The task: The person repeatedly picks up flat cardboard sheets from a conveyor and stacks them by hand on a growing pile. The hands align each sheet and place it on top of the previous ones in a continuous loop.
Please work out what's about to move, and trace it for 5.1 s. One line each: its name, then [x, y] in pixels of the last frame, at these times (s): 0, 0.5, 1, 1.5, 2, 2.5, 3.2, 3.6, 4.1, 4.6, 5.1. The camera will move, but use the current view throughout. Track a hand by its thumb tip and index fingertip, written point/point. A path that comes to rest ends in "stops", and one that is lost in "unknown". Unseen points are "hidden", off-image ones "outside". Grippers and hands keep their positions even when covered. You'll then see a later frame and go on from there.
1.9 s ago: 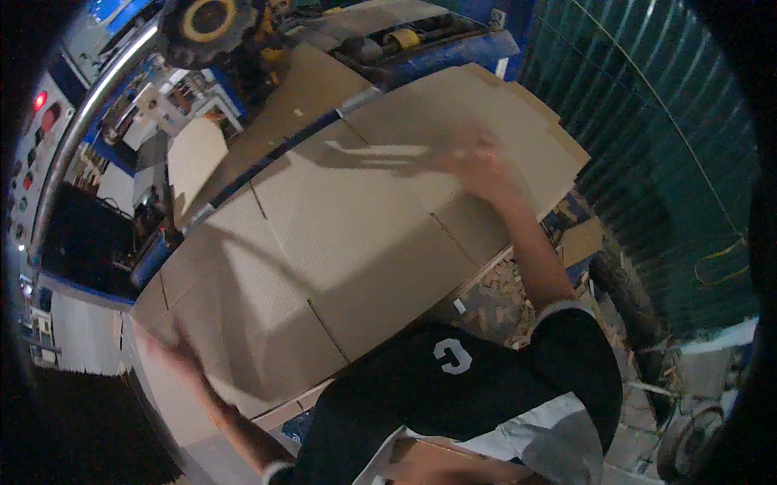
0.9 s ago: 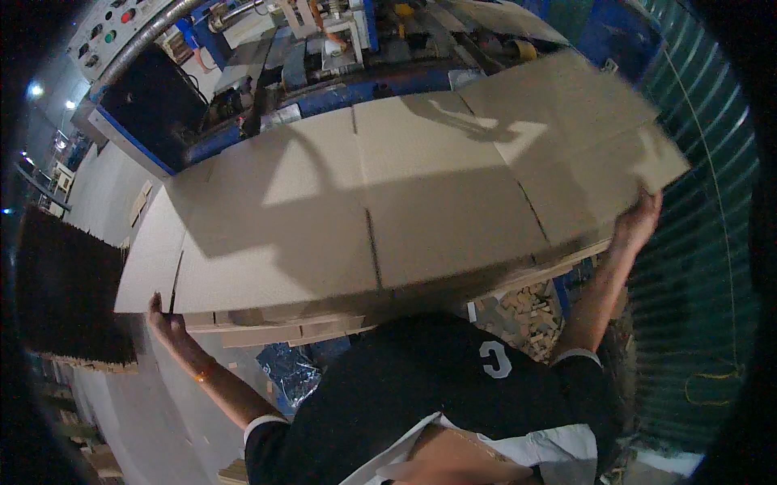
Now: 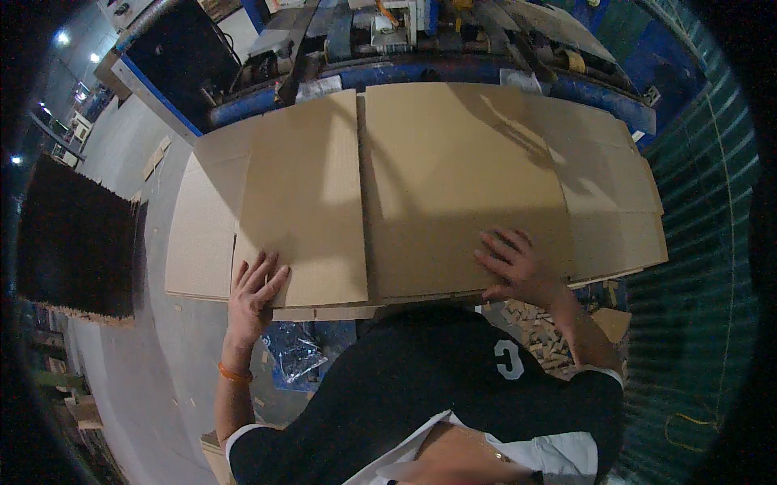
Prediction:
slotted brown cardboard sheet: [401, 194] [408, 194] [396, 194] [426, 183] [427, 172] [428, 152] [425, 74] [466, 31] hidden hidden hidden
slotted brown cardboard sheet: [601, 194] [601, 194] [601, 194] [601, 194] [601, 194] [601, 194] [601, 194] [481, 176] [471, 184] [438, 208] [431, 172]
left hand: [273, 287]/[287, 267] [241, 213]/[231, 200] [242, 200]/[242, 198] [266, 161]/[263, 156] [280, 158]/[265, 144] [313, 231]/[306, 192] [315, 123]/[313, 98] [187, 259]/[181, 266] [124, 281]/[129, 272] [200, 286]/[193, 271] [322, 258]/[341, 230]
right hand: [487, 289]/[480, 254] [538, 152]/[542, 162] [545, 155]/[552, 156] [571, 168]/[577, 168] [556, 156]/[566, 145] [544, 273]/[542, 215] [532, 139]/[540, 117] [612, 246]/[633, 244] [637, 215]/[655, 213] [615, 270]/[631, 244] [505, 266]/[497, 237]

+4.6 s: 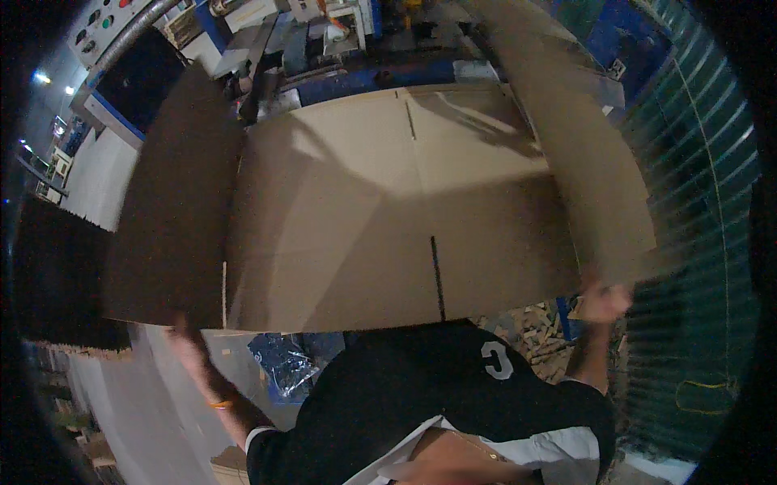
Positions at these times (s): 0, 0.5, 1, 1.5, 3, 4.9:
slotted brown cardboard sheet: [388, 212] [390, 175] [387, 93] [412, 29] hidden hidden
slotted brown cardboard sheet: hidden [395, 291] [395, 291] [437, 185] [390, 199] hidden
slotted brown cardboard sheet: hidden hidden hidden hidden [596, 177] [361, 179]
left hand: [184, 310]/[176, 296] [294, 272]/[308, 242] [293, 145]/[291, 116] [184, 295]/[165, 300] [310, 293]/[320, 262] [333, 274]/[290, 259]
right hand: [591, 252]/[606, 224] [478, 260]/[465, 232] [446, 143]/[446, 112] [599, 230]/[624, 230] [503, 283]/[486, 279] [489, 10]/[493, 5]

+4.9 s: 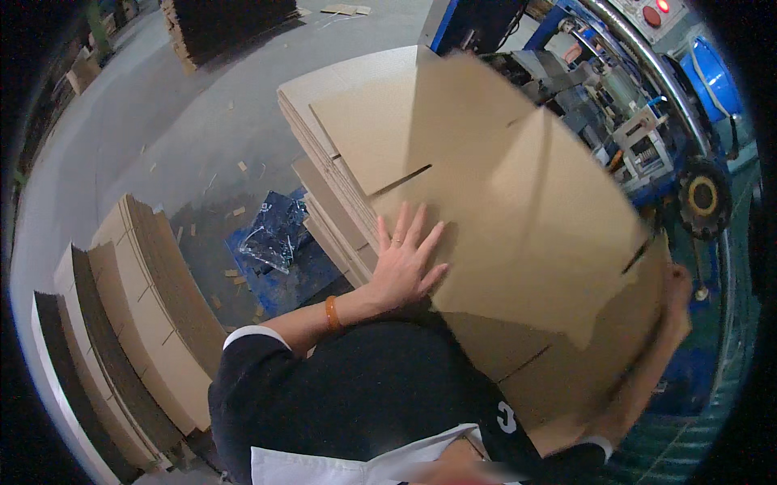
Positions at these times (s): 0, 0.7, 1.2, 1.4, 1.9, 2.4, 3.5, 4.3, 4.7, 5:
slotted brown cardboard sheet: [510, 242] [484, 305] [509, 316] [519, 320] [508, 301] [564, 275] hidden hidden hidden hidden
slotted brown cardboard sheet: hidden [593, 258] [593, 258] [593, 258] [593, 258] [593, 258] [568, 348] [567, 306] [542, 301] [556, 280]
left hand: [443, 267]/[441, 221] [288, 133]/[317, 124] [316, 99]/[322, 95] [321, 129]/[331, 115] [381, 245]/[425, 253] [440, 208]/[482, 201] [324, 103]/[301, 77] [324, 152]/[332, 130] [395, 230]/[434, 234] [423, 216]/[465, 215]
right hand: [663, 270]/[667, 270] outside outside outside [453, 416]/[480, 391] [526, 365]/[557, 339] [545, 434]/[556, 451] [531, 457]/[552, 452] [473, 395]/[486, 376] [511, 375]/[541, 349]

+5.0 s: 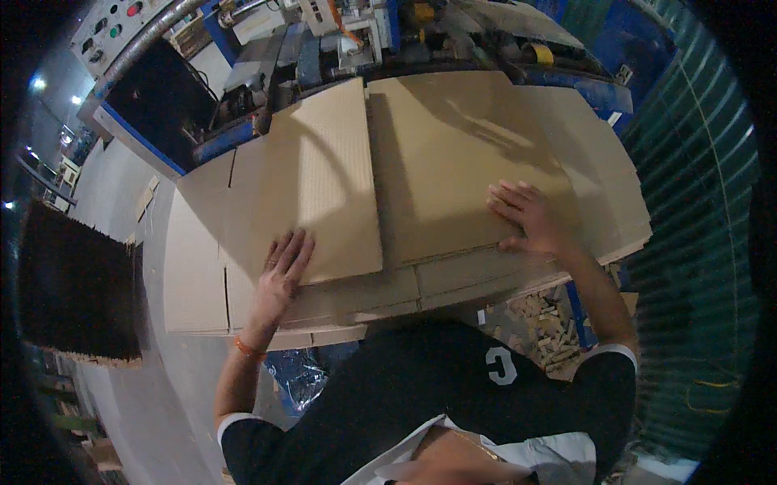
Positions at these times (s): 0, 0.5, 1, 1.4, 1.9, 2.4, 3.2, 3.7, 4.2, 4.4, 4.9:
slotted brown cardboard sheet: [407, 176] [407, 108] [406, 77] [463, 21] hidden hidden hidden hidden hidden hidden hidden
slotted brown cardboard sheet: [407, 285] [407, 285] [407, 285] [446, 194] [428, 203] [415, 203] [396, 112] [396, 93] hidden hidden hidden
slotted brown cardboard sheet: hidden hidden hidden hidden hidden [406, 217] [406, 217] [406, 217] [406, 199] [414, 195] [400, 222]
left hand: [299, 271]/[310, 236] [307, 160]/[307, 134] [264, 199]/[238, 179] [206, 304]/[189, 306] [169, 302]/[172, 297] [305, 298]/[316, 269] [313, 165]/[307, 130] [232, 231]/[208, 229] [191, 292]/[174, 299] [165, 312]/[159, 312] [204, 315]/[200, 303]
right hand: [501, 246]/[491, 203] [466, 156]/[467, 127] [449, 152]/[457, 130] [590, 220]/[619, 217] [651, 207]/[660, 199] [508, 297]/[492, 283] [475, 152]/[476, 127] [548, 188]/[552, 164] [604, 225]/[620, 218] [630, 223]/[637, 219] [589, 284]/[597, 267]

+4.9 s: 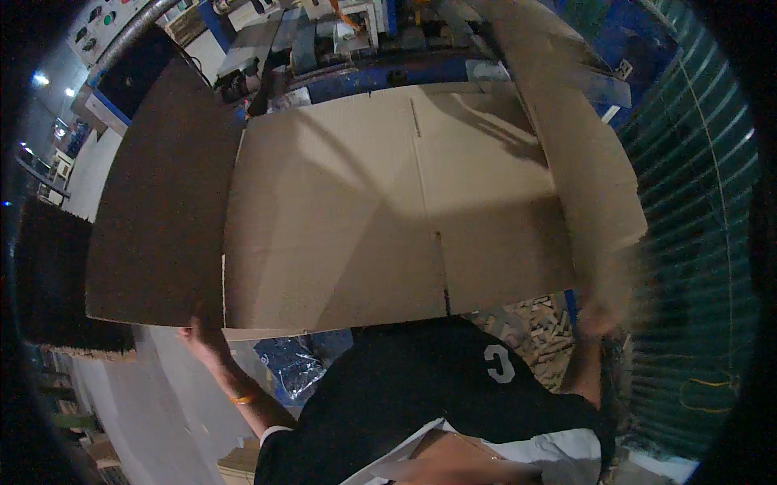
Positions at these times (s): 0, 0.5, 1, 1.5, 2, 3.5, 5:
slotted brown cardboard sheet: [395, 212] [408, 181] [400, 89] [432, 21] hidden hidden hidden
slotted brown cardboard sheet: hidden [209, 226] [209, 226] [425, 190] [411, 190] [394, 93] [390, 43]
slotted brown cardboard sheet: hidden hidden hidden hidden hidden [400, 216] [404, 180]
left hand: [196, 307]/[192, 295] [288, 278]/[301, 252] [285, 153]/[284, 117] [181, 289]/[156, 303] [105, 297]/[103, 288] [292, 143]/[298, 117] [156, 289]/[159, 280]
right hand: [586, 279]/[594, 263] [508, 269]/[498, 242] [462, 142]/[467, 110] [587, 231]/[612, 227] [619, 223]/[637, 224] [473, 139]/[477, 114] [641, 210]/[641, 206]

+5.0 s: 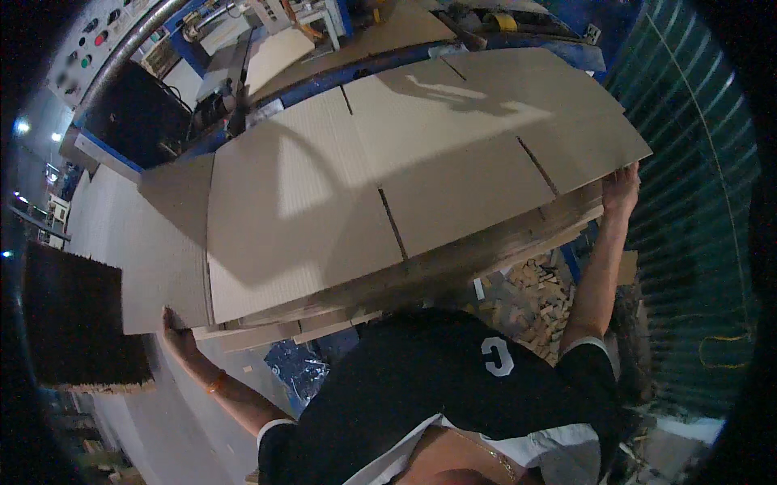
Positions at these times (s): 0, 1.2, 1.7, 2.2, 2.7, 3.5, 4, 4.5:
slotted brown cardboard sheet: [382, 170] [366, 122] [367, 73] hidden hidden hidden hidden hidden
slotted brown cardboard sheet: hidden [388, 233] [388, 233] [409, 178] [394, 173] [384, 171] [394, 169] [388, 164]
left hand: [162, 310]/[165, 302] [268, 208]/[274, 173] [251, 175]/[226, 151] [192, 299]/[174, 312] [176, 316]/[176, 313] [298, 282]/[312, 247] [266, 227]/[244, 202] [275, 223]/[247, 195]
right hand: [627, 163]/[626, 159] [465, 172]/[455, 134] [463, 125]/[468, 109] [589, 182]/[608, 177] [651, 120]/[662, 108] [486, 237]/[470, 219] [526, 106]/[527, 112] [509, 107]/[518, 106]

